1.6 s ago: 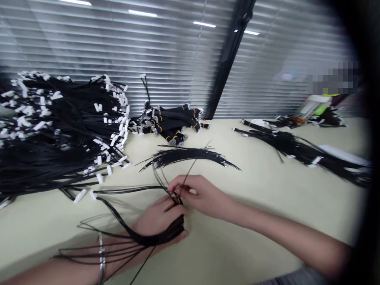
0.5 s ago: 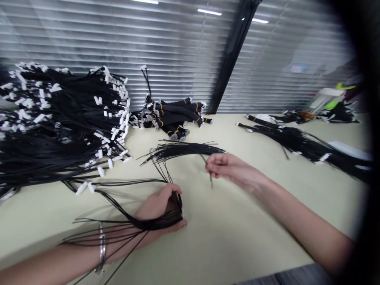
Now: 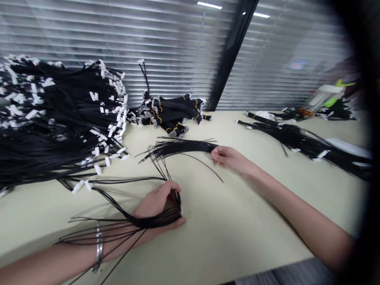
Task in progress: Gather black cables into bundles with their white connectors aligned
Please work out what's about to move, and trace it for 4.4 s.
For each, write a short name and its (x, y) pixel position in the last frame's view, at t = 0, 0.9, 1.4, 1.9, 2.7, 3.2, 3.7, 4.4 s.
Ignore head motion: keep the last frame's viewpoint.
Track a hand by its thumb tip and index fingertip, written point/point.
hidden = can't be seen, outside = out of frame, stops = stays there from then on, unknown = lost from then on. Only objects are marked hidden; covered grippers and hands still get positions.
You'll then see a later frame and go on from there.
single black wire: (203, 163) (203, 163) (203, 163) (203, 163) (203, 163) (196, 165) (190, 166) (184, 175)
single black wire: hidden (183, 174) (185, 175) (228, 192) (226, 201) (170, 166) hidden hidden
left hand: (184, 220)/(180, 193) (183, 215)/(180, 193) (183, 214)/(179, 194) (184, 214)/(181, 194) (183, 214)/(179, 189) (182, 217)/(186, 205) (181, 219)/(182, 201) (183, 218)/(179, 194)
right hand: (211, 155)/(212, 157) (184, 202)/(187, 200) (185, 207)/(186, 201) (185, 205)/(184, 201) (184, 214)/(183, 213) (175, 164)/(166, 158) (220, 169)/(220, 173) (186, 200)/(188, 199)

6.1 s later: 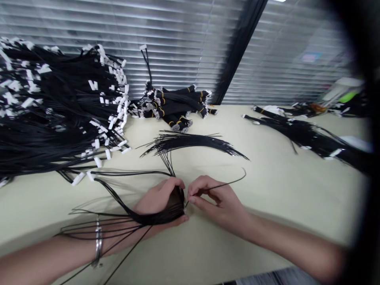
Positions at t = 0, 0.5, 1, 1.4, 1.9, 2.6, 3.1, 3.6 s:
single black wire: (218, 186) (222, 193) (215, 191) (214, 178) (223, 164) (190, 149) (186, 151) (184, 153)
left hand: (185, 212)/(183, 190) (185, 211)/(183, 191) (187, 210)/(184, 190) (184, 210)/(179, 180) (183, 212)/(189, 197) (184, 213)/(180, 196) (184, 216)/(184, 186) (185, 216)/(185, 187)
right hand: (191, 199)/(190, 198) (190, 202)/(190, 201) (186, 211)/(185, 210) (188, 191)/(188, 193) (195, 176)/(191, 190) (238, 145)/(234, 148) (241, 148)/(231, 146) (208, 199)/(204, 199)

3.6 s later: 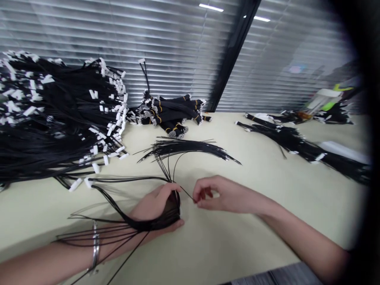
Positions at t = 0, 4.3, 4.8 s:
single black wire: (186, 192) (190, 178) (191, 179)
right hand: (201, 203)/(198, 202) (184, 220)/(187, 219) (186, 219)/(185, 217)

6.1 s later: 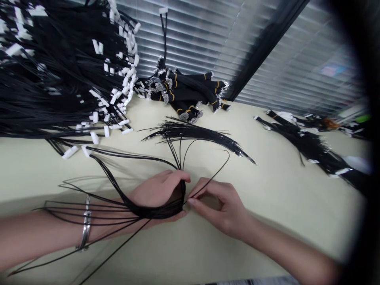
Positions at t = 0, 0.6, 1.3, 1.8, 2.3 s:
black cable bundle with white connectors: (148, 212) (148, 212) (148, 213) (144, 207) (164, 191)
single black wire: (214, 176) (216, 180) (251, 202) (262, 209) (204, 161)
left hand: (183, 210)/(188, 181) (182, 209)/(186, 183) (184, 207)/(188, 182) (183, 216)/(186, 181) (171, 195)/(188, 180)
right hand: (191, 201)/(191, 203) (189, 202)/(189, 201) (189, 202)/(189, 202) (191, 203)/(185, 205) (182, 201)/(178, 199)

